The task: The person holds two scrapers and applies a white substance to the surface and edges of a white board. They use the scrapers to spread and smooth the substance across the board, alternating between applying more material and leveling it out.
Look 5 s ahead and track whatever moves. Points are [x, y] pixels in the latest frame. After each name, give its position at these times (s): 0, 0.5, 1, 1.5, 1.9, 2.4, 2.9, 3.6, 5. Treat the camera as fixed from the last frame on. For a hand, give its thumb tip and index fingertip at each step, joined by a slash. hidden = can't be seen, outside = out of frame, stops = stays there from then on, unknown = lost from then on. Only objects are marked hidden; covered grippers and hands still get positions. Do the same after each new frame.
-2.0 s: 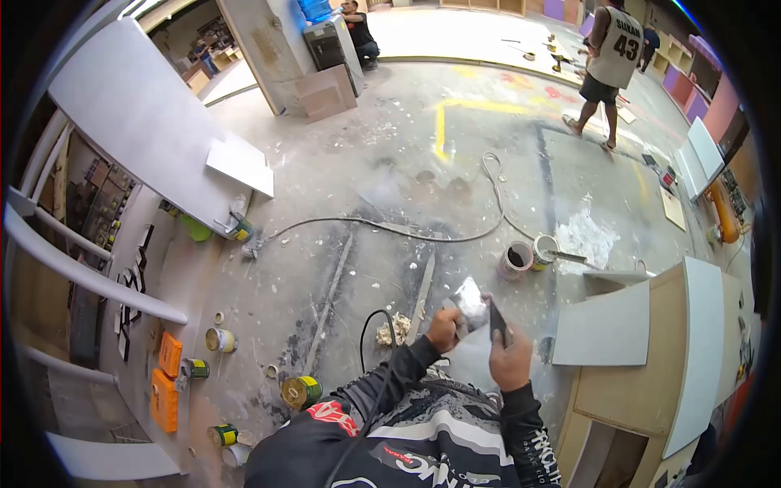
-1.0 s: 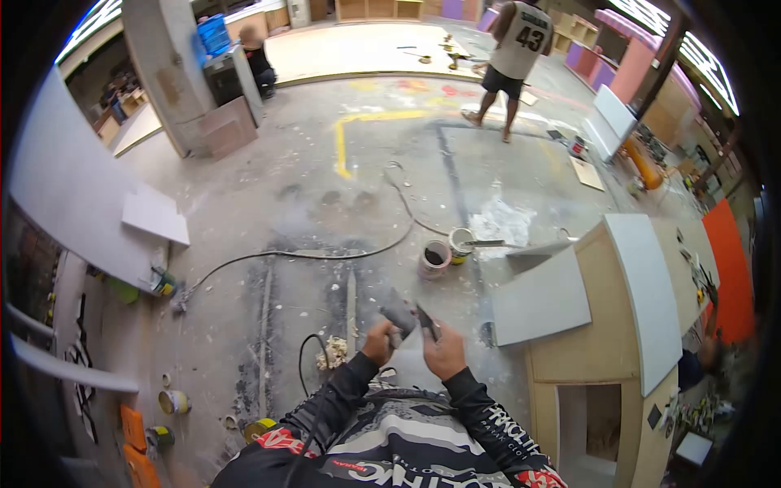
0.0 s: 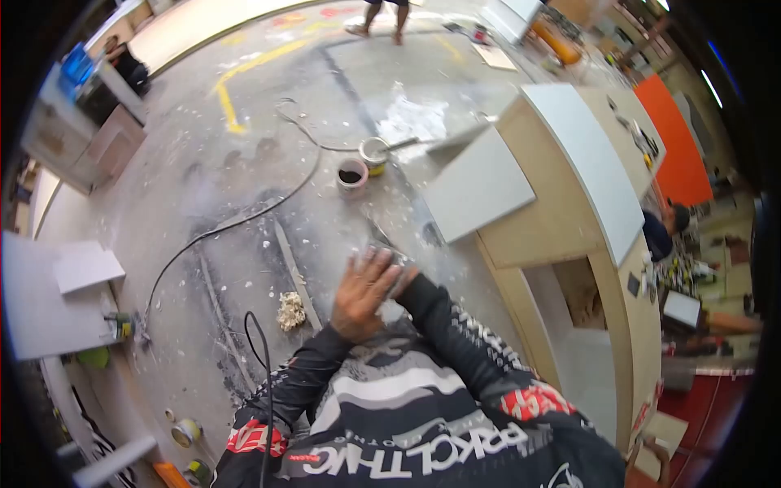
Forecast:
dark metal scraper blade: [333, 266] [357, 271] [319, 258] [347, 256] [371, 284] [340, 270] [369, 266] [378, 267] [357, 252]
metal scraper with pale grip strip: [382, 239] [420, 239] [394, 241] [371, 238] [382, 246] [405, 236] [391, 239] [419, 236] [386, 270]
left hand: [375, 299]/[394, 267] [361, 268]/[363, 239] [320, 270]/[313, 253] [347, 261]/[344, 245] [363, 280]/[377, 262] [341, 278]/[336, 264] [375, 272]/[372, 244] [381, 275]/[382, 249] [363, 252]/[367, 250]
right hand: [375, 250]/[360, 255] [419, 246]/[409, 256] [409, 233]/[408, 238] [384, 252]/[383, 240] [385, 243]/[387, 259] [407, 246]/[415, 258] [401, 279]/[373, 231] [401, 269]/[412, 276] [388, 278]/[388, 265]

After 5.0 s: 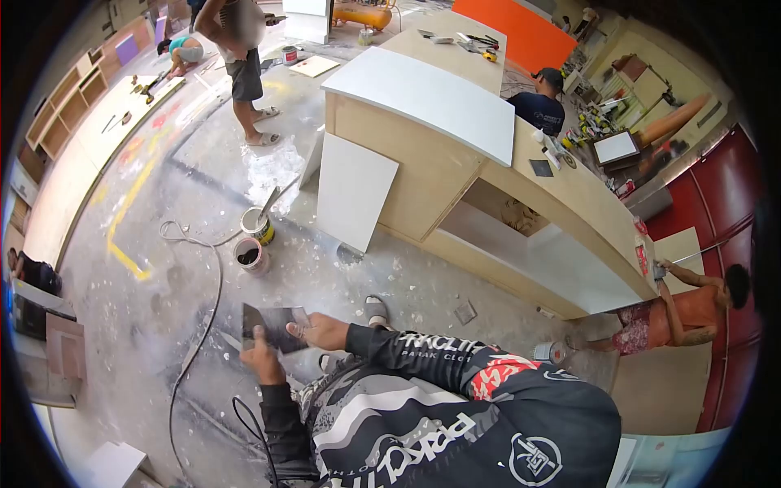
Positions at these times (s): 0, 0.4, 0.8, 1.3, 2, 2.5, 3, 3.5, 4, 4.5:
dark metal scraper blade: [255, 329] [264, 330] [231, 347] [244, 362] [258, 339] [263, 327] [307, 239] [364, 190] [310, 120] [292, 91]
metal scraper with pale grip strip: [284, 328] [287, 342] [268, 306] [273, 282] hidden hidden [377, 179] [372, 184] [323, 119] [301, 92]
left hand: [259, 326]/[263, 322] [267, 332]/[260, 313] [240, 349]/[244, 355] [234, 364]/[236, 358] [257, 345]/[259, 336] [255, 325]/[258, 328] [292, 233]/[294, 236] [362, 189]/[358, 192] [309, 115]/[311, 118] [289, 104]/[288, 89]
right hand: [286, 334]/[288, 322] [283, 330]/[295, 343] [285, 312]/[277, 298] [278, 275]/[275, 269] [277, 342]/[269, 333] [309, 318]/[280, 310] [384, 163]/[367, 168] [389, 175]/[386, 177] [477, 134]/[496, 132] [323, 95]/[327, 82]

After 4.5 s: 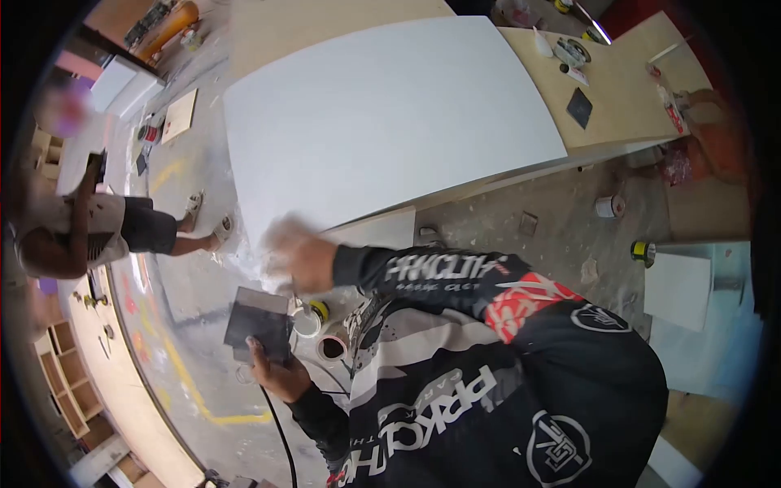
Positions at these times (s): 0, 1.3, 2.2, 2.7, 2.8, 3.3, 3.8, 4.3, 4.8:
dark metal scraper blade: [256, 331] [350, 168] [327, 295] [324, 308] [315, 325] [301, 373] [274, 364] [242, 331] [261, 367]
metal scraper with pale grip strip: [261, 312] [359, 153] [324, 270] [318, 282] [307, 300] [291, 353] [270, 346] [241, 310] [257, 350]
left hand: [277, 347]/[252, 338] [344, 173]/[338, 170] [326, 311]/[316, 301] [323, 323]/[323, 307] [314, 341]/[316, 325] [303, 388]/[297, 375] [272, 380]/[276, 368] [237, 343]/[249, 330] [260, 379]/[264, 369]
right hand: [289, 294]/[264, 266] [567, 154]/[572, 142] [387, 33]/[399, 16] [433, 28]/[439, 15] [456, 23]/[472, 15] [271, 81]/[286, 53] [330, 59]/[332, 39] [312, 73]/[310, 52] [341, 48]/[339, 38]

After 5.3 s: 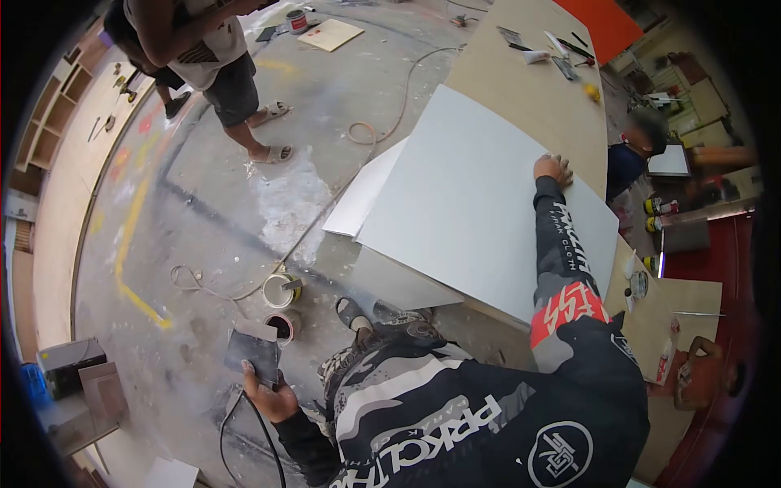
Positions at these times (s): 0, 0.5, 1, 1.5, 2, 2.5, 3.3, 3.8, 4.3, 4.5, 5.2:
dark metal scraper blade: [251, 355] [264, 337] [282, 372] [345, 311] [379, 291] [401, 298] [393, 303] [437, 291] [383, 324] [383, 345] [412, 301]
metal scraper with pale grip strip: [255, 337] [271, 318] [286, 349] [358, 290] [390, 272] [412, 280] [405, 284] [449, 276] [394, 304] [391, 324] [426, 284]
left hand: [243, 367]/[247, 360] [253, 346]/[261, 339] [275, 384]/[276, 376] [358, 334]/[338, 313] [373, 302]/[368, 291] [397, 311]/[389, 293] [402, 327]/[378, 303] [431, 304]/[427, 290] [392, 343]/[368, 323] [378, 362]/[373, 346] [409, 319]/[401, 304]
right hand: [546, 152]/[554, 153] [373, 192]/[367, 173] [428, 114]/[437, 99] [417, 274]/[414, 242] [589, 317]/[603, 306] [540, 309]/[555, 286] [608, 310]/[601, 304] [593, 349]/[602, 334] [599, 241]/[606, 226] [627, 210]/[633, 204] [593, 313]/[603, 296]

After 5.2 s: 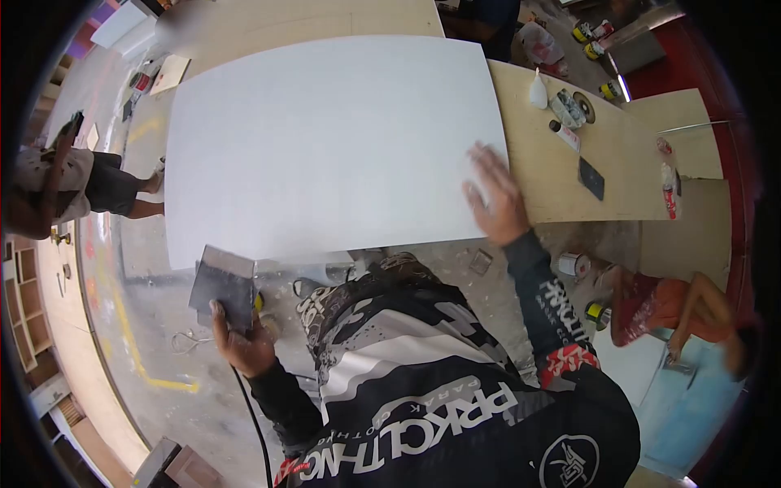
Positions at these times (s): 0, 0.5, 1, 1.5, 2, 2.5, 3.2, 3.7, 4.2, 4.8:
dark metal scraper blade: [221, 294] [218, 310] [228, 367] [199, 368] [213, 368] [225, 354] [221, 368] [201, 367] [193, 370] [178, 379]
metal scraper with pale grip strip: [227, 271] [222, 287] [224, 347] [194, 346] [211, 348] [225, 334] [219, 350] [198, 349] [189, 351] [173, 362]
left hand: [219, 314]/[218, 300] [211, 326]/[213, 314] [223, 378]/[227, 372] [196, 380]/[197, 365] [210, 378]/[215, 369] [221, 364]/[226, 354] [220, 380]/[224, 374] [198, 379]/[202, 368] [191, 380]/[193, 369] [176, 387]/[178, 378]
right hand: [469, 184]/[472, 154] [451, 163]/[461, 130] [306, 103]/[315, 70] [187, 315]/[171, 310] [221, 97]/[219, 73] [376, 47]/[388, 26] [247, 74]/[264, 46] [245, 77]/[251, 55] [407, 37]/[429, 31] [187, 105]/[183, 94]

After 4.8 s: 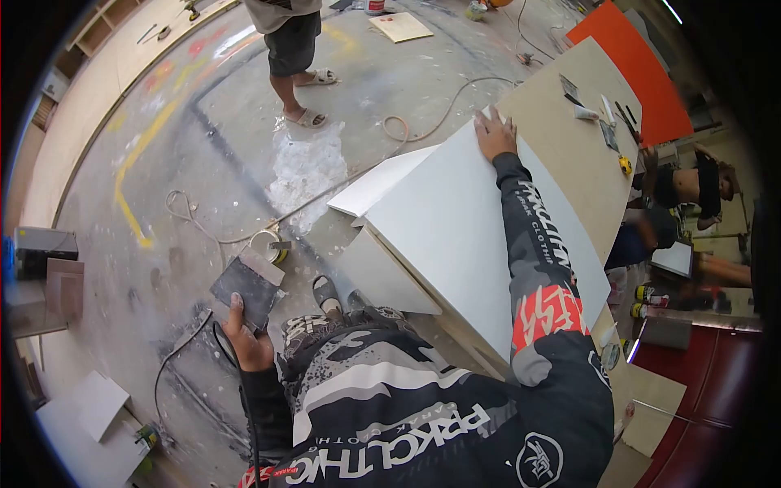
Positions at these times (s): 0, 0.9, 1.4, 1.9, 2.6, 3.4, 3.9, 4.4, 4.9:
dark metal scraper blade: [245, 290] [275, 283] [279, 298] [277, 306] [265, 285] [252, 253] [237, 262] [316, 311] [357, 333]
metal scraper with pale grip strip: [259, 272] [290, 264] [293, 278] [292, 287] [282, 267] [269, 238] [253, 246] [332, 305] [412, 331]
left hand: [236, 297]/[243, 289] [269, 289]/[273, 277] [275, 305]/[279, 293] [272, 314]/[275, 302] [256, 288]/[262, 277] [242, 256]/[251, 250] [229, 263]/[235, 256] [314, 313]/[317, 316] [354, 340]/[358, 332]
right hand: [480, 123]/[482, 109] [442, 152]/[443, 136] unknown

